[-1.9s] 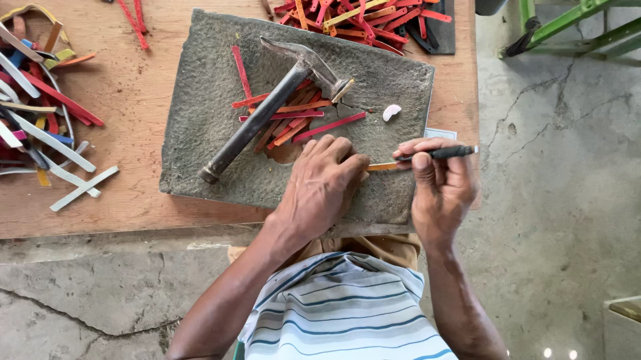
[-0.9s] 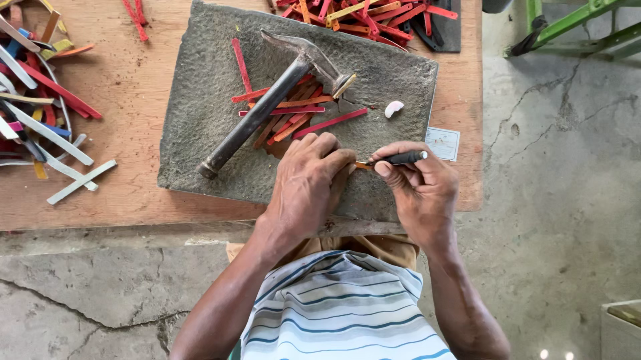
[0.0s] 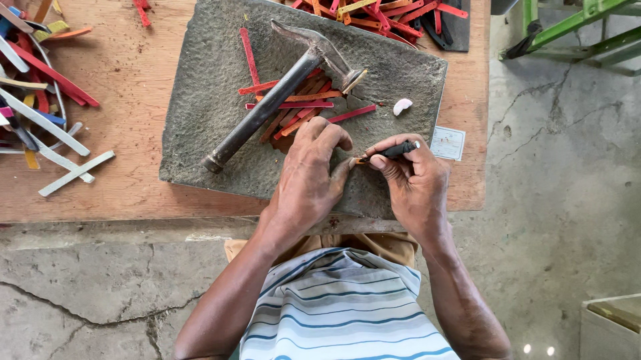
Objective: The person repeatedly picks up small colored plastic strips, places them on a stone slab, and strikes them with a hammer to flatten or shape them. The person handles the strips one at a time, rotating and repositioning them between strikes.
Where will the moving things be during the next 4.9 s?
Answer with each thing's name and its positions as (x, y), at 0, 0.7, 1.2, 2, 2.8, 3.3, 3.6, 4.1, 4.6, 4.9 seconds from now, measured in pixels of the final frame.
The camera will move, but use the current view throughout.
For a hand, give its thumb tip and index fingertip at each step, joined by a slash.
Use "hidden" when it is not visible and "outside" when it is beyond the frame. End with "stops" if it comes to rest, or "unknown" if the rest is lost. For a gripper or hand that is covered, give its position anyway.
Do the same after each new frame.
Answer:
metal hammer with dark handle: (281, 92) (284, 88) (283, 88) outside (342, 107) (287, 82) stops
black hole punch tool: (393, 152) (382, 153) (378, 157) (374, 150) (373, 155) (394, 145) (407, 147) (426, 147) (431, 141) (438, 138)
yellow-orange strip: (362, 160) (357, 161) (356, 165) hidden hidden (360, 164) (365, 164) (398, 165) (394, 148) (393, 149)
left hand: (347, 167)/(344, 146) (273, 130)/(250, 114) (264, 122)/(245, 118) (231, 84)/(258, 28) (283, 125)/(314, 87) (315, 122)/(318, 108) (349, 168)/(355, 154) (368, 167)/(375, 122) (374, 174)/(375, 160) (379, 182)/(368, 166)
right hand: (374, 156)/(379, 149) (363, 158)/(367, 151) (358, 165)/(360, 156) (355, 159)/(356, 157) (355, 160)/(356, 156) (374, 151)/(379, 148) (383, 151)/(386, 148) (405, 155)/(404, 149) (411, 144)/(412, 140) (422, 142)/(418, 139)

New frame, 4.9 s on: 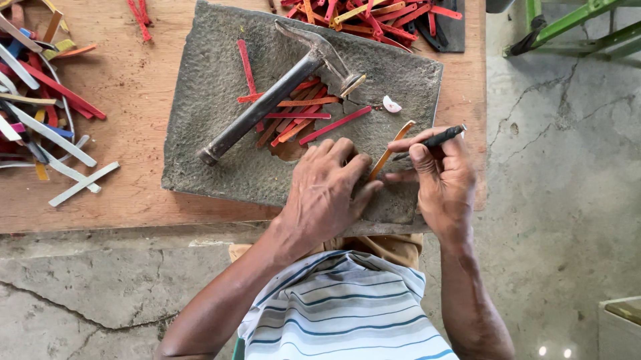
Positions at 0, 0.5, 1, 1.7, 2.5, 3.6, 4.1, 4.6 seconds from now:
metal hammer with dark handle: (278, 91) (278, 91) (278, 91) (278, 91) (278, 91) (289, 93) (319, 114) (326, 120)
black hole punch tool: (431, 142) (413, 178) (398, 155) (389, 155) (379, 155) (369, 152) (366, 153) (364, 161)
yellow-orange strip: (387, 154) (384, 137) (363, 165) (360, 166) (356, 165) hidden hidden hidden
left hand: (374, 187)/(362, 171) (350, 158)/(355, 141) (353, 174)/(361, 123) (347, 166)/(345, 128) (304, 125)/(303, 106) (260, 107)/(247, 90) (288, 122)/(289, 89) (288, 128)/(288, 115)
right hand: (415, 146)/(412, 143) (401, 183)/(395, 178) (379, 164)/(385, 155) (369, 162)/(374, 152) (361, 165)/(365, 155) (354, 162)/(352, 155) (353, 162)/(353, 154) (350, 166)/(351, 160)

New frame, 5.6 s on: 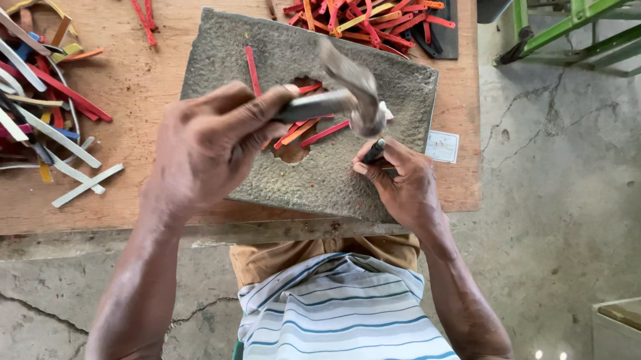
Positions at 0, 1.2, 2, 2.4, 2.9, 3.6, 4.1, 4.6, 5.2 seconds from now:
metal hammer with dark handle: (311, 107) (313, 91) (297, 78) (297, 78) (297, 78) (297, 78) (297, 78) (297, 78) (291, 86)
black hole punch tool: (373, 152) (393, 150) (415, 149) (444, 155) (432, 147) (409, 139) (403, 142) (394, 144) (379, 152)
yellow-orange strip: hidden (366, 164) (379, 153) (413, 111) (335, 15) stops
crimson strip: (330, 131) (330, 131) (330, 131) (330, 131) (360, 121) (376, 151) (369, 151) (362, 154) (356, 160)
left hand: (284, 120)/(292, 86) (315, 114)/(306, 87) (367, 173)/(365, 157) (369, 132)/(380, 120) (336, 122)/(340, 121) (368, 162)/(363, 149) (358, 163)/(357, 149) (329, 155)/(332, 139) (283, 116)/(267, 103)
right hand: (354, 166)/(360, 160) (379, 156)/(379, 149) (401, 152)/(401, 145) (433, 159)/(434, 148) (416, 150)/(420, 141) (392, 143)/(394, 136) (385, 147)/(389, 140) (374, 151)/(377, 146) (360, 157)/(364, 151)

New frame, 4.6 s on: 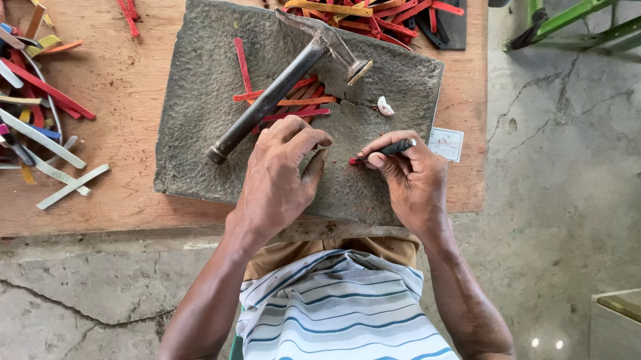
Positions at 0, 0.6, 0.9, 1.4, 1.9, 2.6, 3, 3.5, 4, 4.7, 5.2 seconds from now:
metal hammer with dark handle: (284, 80) (280, 88) (279, 88) (317, 128) (314, 136) (289, 90) (284, 92) (284, 95) (304, 144) (280, 110) (247, 107)
black hole punch tool: (391, 149) (374, 158) (370, 159) (368, 154) (363, 156) (374, 150) (387, 148) (378, 154) (365, 154) (366, 149) (390, 146)
left hand: (322, 160)/(325, 144) (273, 118)/(256, 104) (267, 110)/(251, 104) (272, 137)/(308, 93) (268, 146)/(296, 102) (285, 106)/(280, 93) (283, 114)/(265, 100) (282, 120)/(267, 108) (298, 144)/(313, 92) (269, 122)/(283, 91) (330, 182)/(328, 152)
right hand: (370, 156)/(373, 150) (355, 163)/(358, 156) (353, 165)/(353, 155) (348, 164)/(348, 162) (348, 162)/(349, 157) (354, 156)/(354, 156) (367, 154)/(366, 149) (357, 159)/(359, 151) (349, 164)/(346, 155) (350, 159)/(350, 159) (368, 156)/(365, 150)

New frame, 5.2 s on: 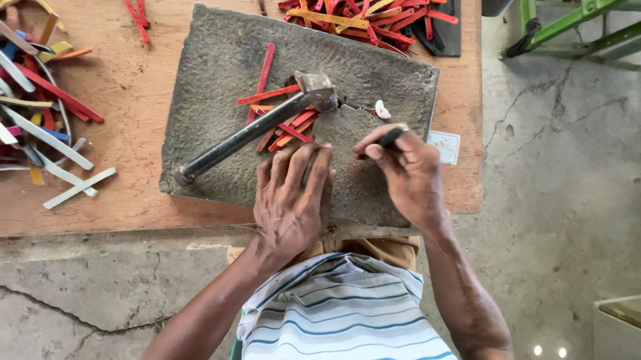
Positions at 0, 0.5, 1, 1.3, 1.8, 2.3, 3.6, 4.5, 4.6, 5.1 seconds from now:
metal hammer with dark handle: (262, 124) (262, 124) (262, 124) (262, 124) (262, 124) (262, 124) (243, 77) (294, 108) (316, 104) (157, 31)
black hole punch tool: (387, 139) (413, 139) (388, 155) (404, 142) (440, 146) (412, 157) (382, 158) (366, 156) stops
crimson strip: (361, 157) (370, 154) (377, 190) (382, 189) (401, 167) (375, 171) (354, 166) hidden hidden hidden
left hand: (329, 176)/(327, 146) (336, 159)/(337, 137) (349, 145)/(357, 141) (389, 189)/(362, 163) (370, 190)/(390, 139) (366, 174)/(373, 121) (241, 102)/(226, 82) (265, 140)/(269, 102) (280, 151)/(294, 95) (252, 131)/(279, 93)
right hand: (366, 150)/(363, 144) (395, 142)/(397, 134) (372, 174)/(373, 167) (387, 146)/(387, 140) (423, 144)/(422, 139) (388, 164)/(391, 157) (361, 163)/(365, 155) (350, 164)/(349, 162) stops

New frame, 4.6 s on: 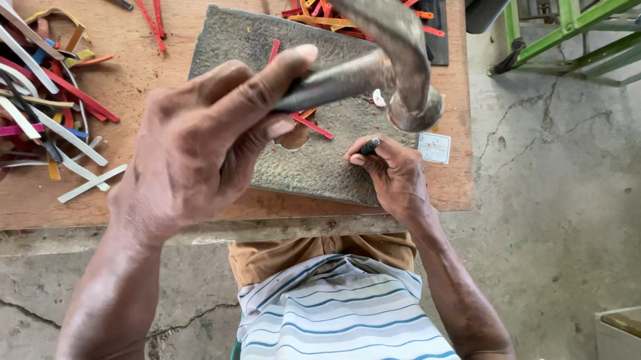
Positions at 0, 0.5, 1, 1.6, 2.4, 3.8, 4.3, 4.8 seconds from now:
metal hammer with dark handle: (320, 87) (179, 21) (306, 56) (276, 96) (231, 70) stops
black hole punch tool: (368, 148) (366, 145) (365, 145) (383, 142) (431, 147) (420, 147) stops
crimson strip: hidden hidden hidden (354, 158) (309, 24) hidden hidden hidden
bunch of red and orange strips: (303, 118) (303, 118) (303, 118) (303, 118) (303, 118) (303, 118) (328, 87) (313, 52)
left hand: (288, 128)/(301, 73) (263, 110)/(288, 72) (272, 102)/(300, 56) (279, 113)/(271, 96) (305, 85)/(319, 92) (305, 113)/(293, 47) (304, 79)/(292, 70) (288, 77)/(302, 61)
right hand: (351, 157)/(348, 154) (350, 154)/(352, 154) (350, 155)/(352, 155) (362, 147)/(371, 143) (418, 149)/(413, 144) (404, 153)/(404, 147) stops

